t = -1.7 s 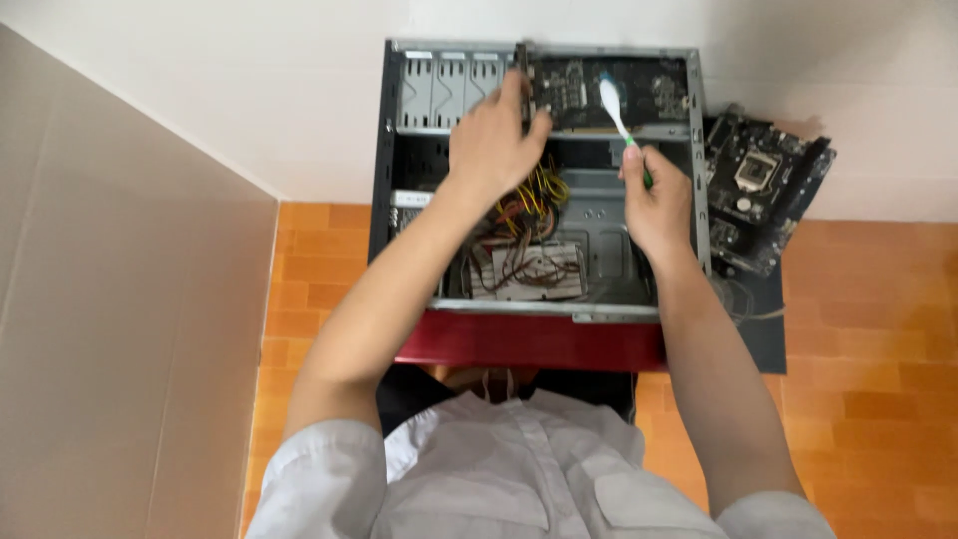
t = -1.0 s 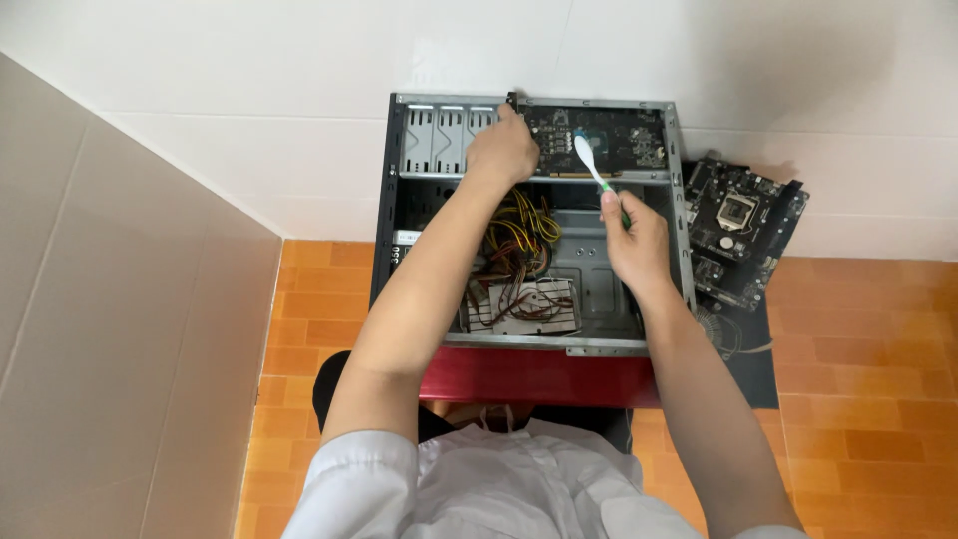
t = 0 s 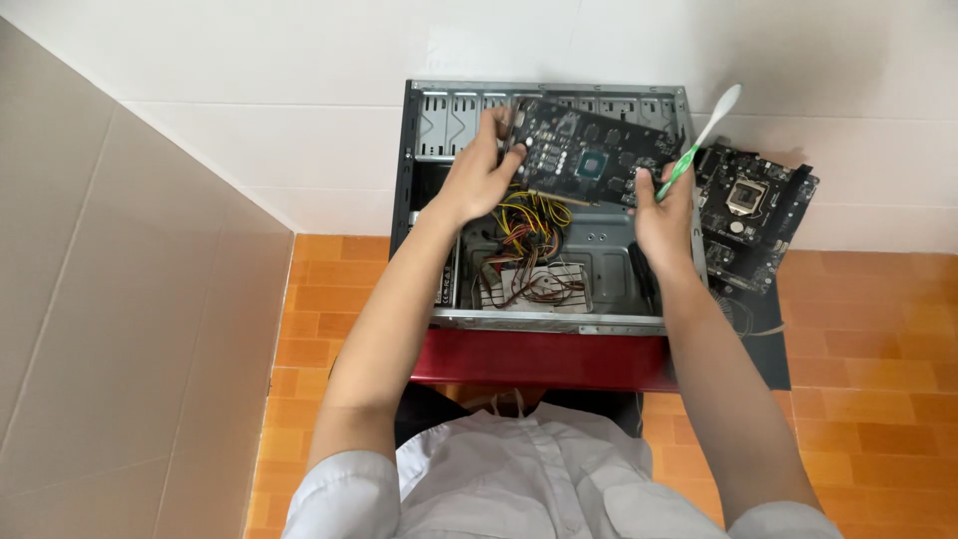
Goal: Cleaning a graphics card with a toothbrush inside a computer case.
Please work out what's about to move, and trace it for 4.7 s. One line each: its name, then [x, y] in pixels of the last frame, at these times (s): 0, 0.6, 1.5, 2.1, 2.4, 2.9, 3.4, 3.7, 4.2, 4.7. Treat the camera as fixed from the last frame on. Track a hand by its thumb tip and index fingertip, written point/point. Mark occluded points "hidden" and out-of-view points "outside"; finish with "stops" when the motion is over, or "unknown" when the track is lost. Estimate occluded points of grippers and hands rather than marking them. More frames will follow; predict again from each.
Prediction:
black graphics card: [590, 154] [572, 162] [565, 168] [565, 163] [564, 164] [564, 165] [566, 169] [564, 169] [567, 155] [571, 164]
green and white toothbrush: [698, 145] [659, 147] [598, 171] [570, 190] [575, 186] [571, 185] [573, 184] [592, 168] [576, 183] [591, 172]
right hand: [649, 173]/[663, 179] [631, 182]/[644, 199] [607, 183]/[604, 216] [585, 202]/[590, 227] [589, 199]/[591, 224] [586, 195]/[587, 220] [587, 196]/[587, 218] [606, 181]/[596, 206] [588, 198]/[588, 222] [602, 187]/[599, 215]

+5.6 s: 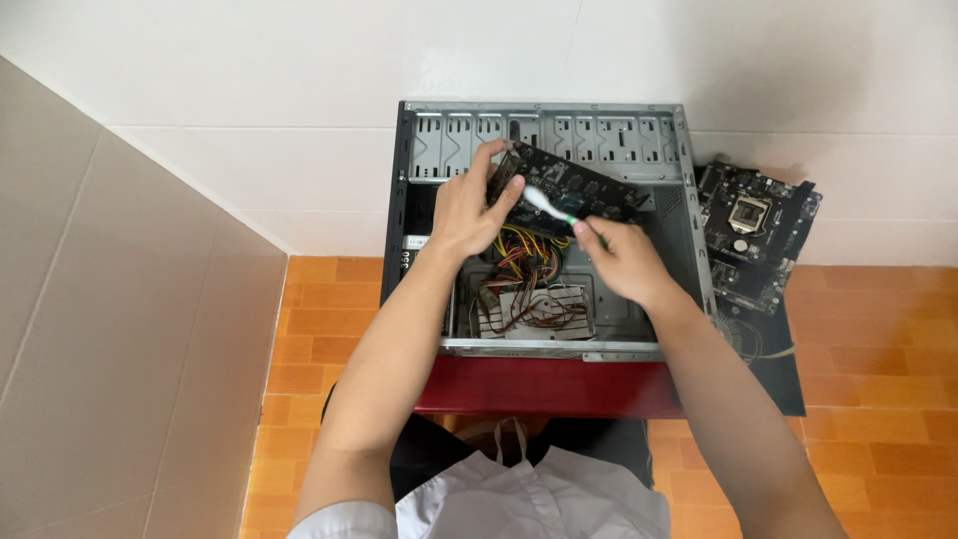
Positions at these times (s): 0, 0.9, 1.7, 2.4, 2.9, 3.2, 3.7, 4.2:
green and white toothbrush: [567, 219] [575, 205] [565, 215] [575, 206] [567, 218] [566, 219] [573, 212] [580, 203]

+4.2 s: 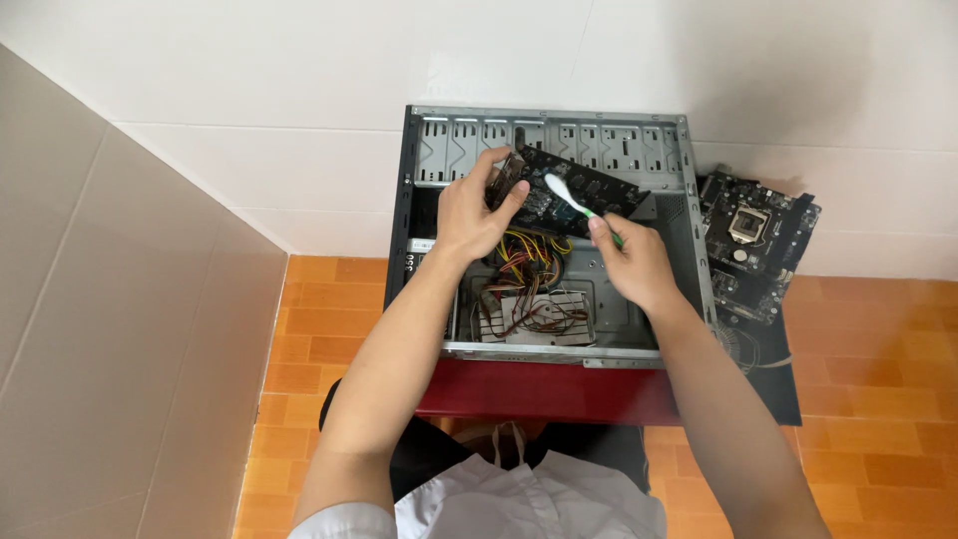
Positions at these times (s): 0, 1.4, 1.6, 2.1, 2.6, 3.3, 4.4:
black graphics card: [569, 195] [555, 172] [554, 172] [567, 187] stops
green and white toothbrush: [584, 211] [640, 183] [594, 205] [592, 209] [581, 218] stops
left hand: [522, 186]/[510, 157] [482, 163]/[477, 144] [482, 161]/[475, 142] [508, 176]/[496, 156] [510, 181]/[501, 159] [513, 186]/[503, 162] [516, 187]/[487, 191]
right hand: [595, 225]/[597, 251] [641, 198]/[622, 228] [600, 218]/[602, 251] [599, 223]/[603, 254] [593, 231]/[594, 257] [596, 229]/[595, 251] [591, 231]/[593, 236]

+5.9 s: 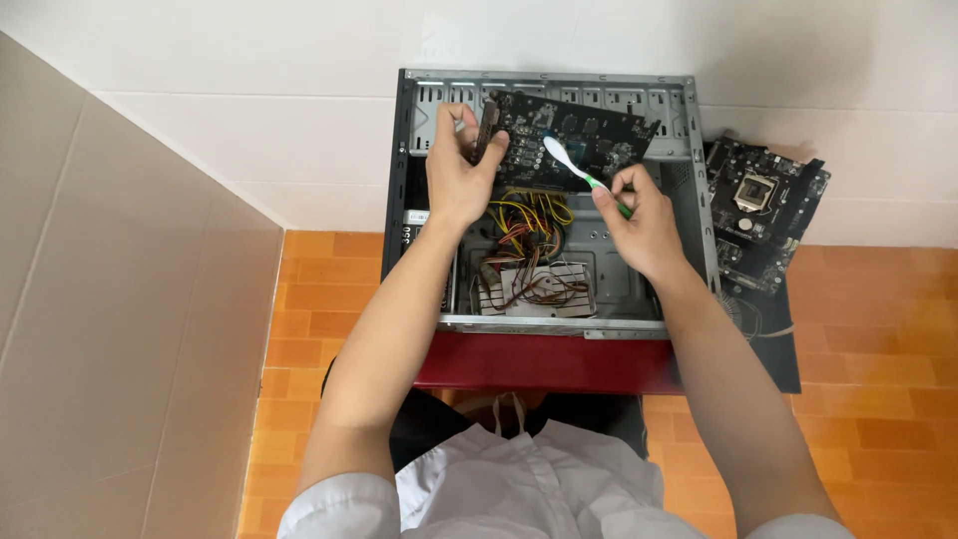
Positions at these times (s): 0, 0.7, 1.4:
green and white toothbrush: [588, 178] [591, 175] [633, 152]
left hand: [499, 136]/[473, 128] [504, 142]/[495, 116] [501, 137]/[495, 117]
right hand: [598, 193]/[613, 200] [600, 193]/[604, 216] [632, 166]/[623, 194]

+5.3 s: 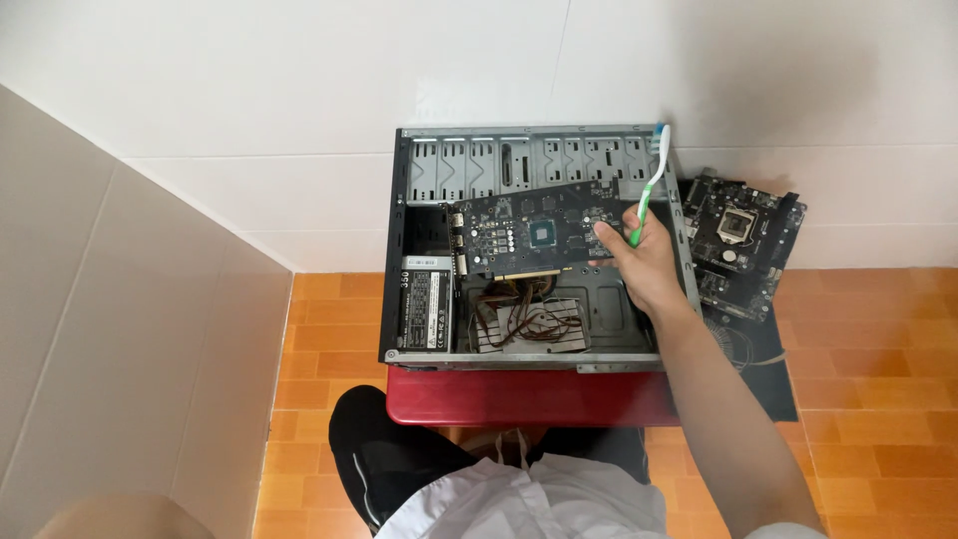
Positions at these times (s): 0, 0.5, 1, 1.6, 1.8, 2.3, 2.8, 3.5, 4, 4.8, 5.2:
black graphics card: [539, 231] [537, 232] [538, 233] [551, 213] [562, 208] [568, 216] [560, 218] [549, 211] [557, 219] stops
green and white toothbrush: [650, 186] [652, 188] [653, 190] [672, 186] [685, 186] [687, 193] [627, 212] [572, 239] [570, 237] [573, 235] [564, 241]
right hand: [601, 223]/[630, 229] [602, 226]/[630, 234] [603, 226]/[630, 234] [620, 216]/[644, 228] [632, 214]/[655, 225] [635, 220]/[658, 233] [613, 242]/[632, 257] [588, 259]/[584, 270] stops

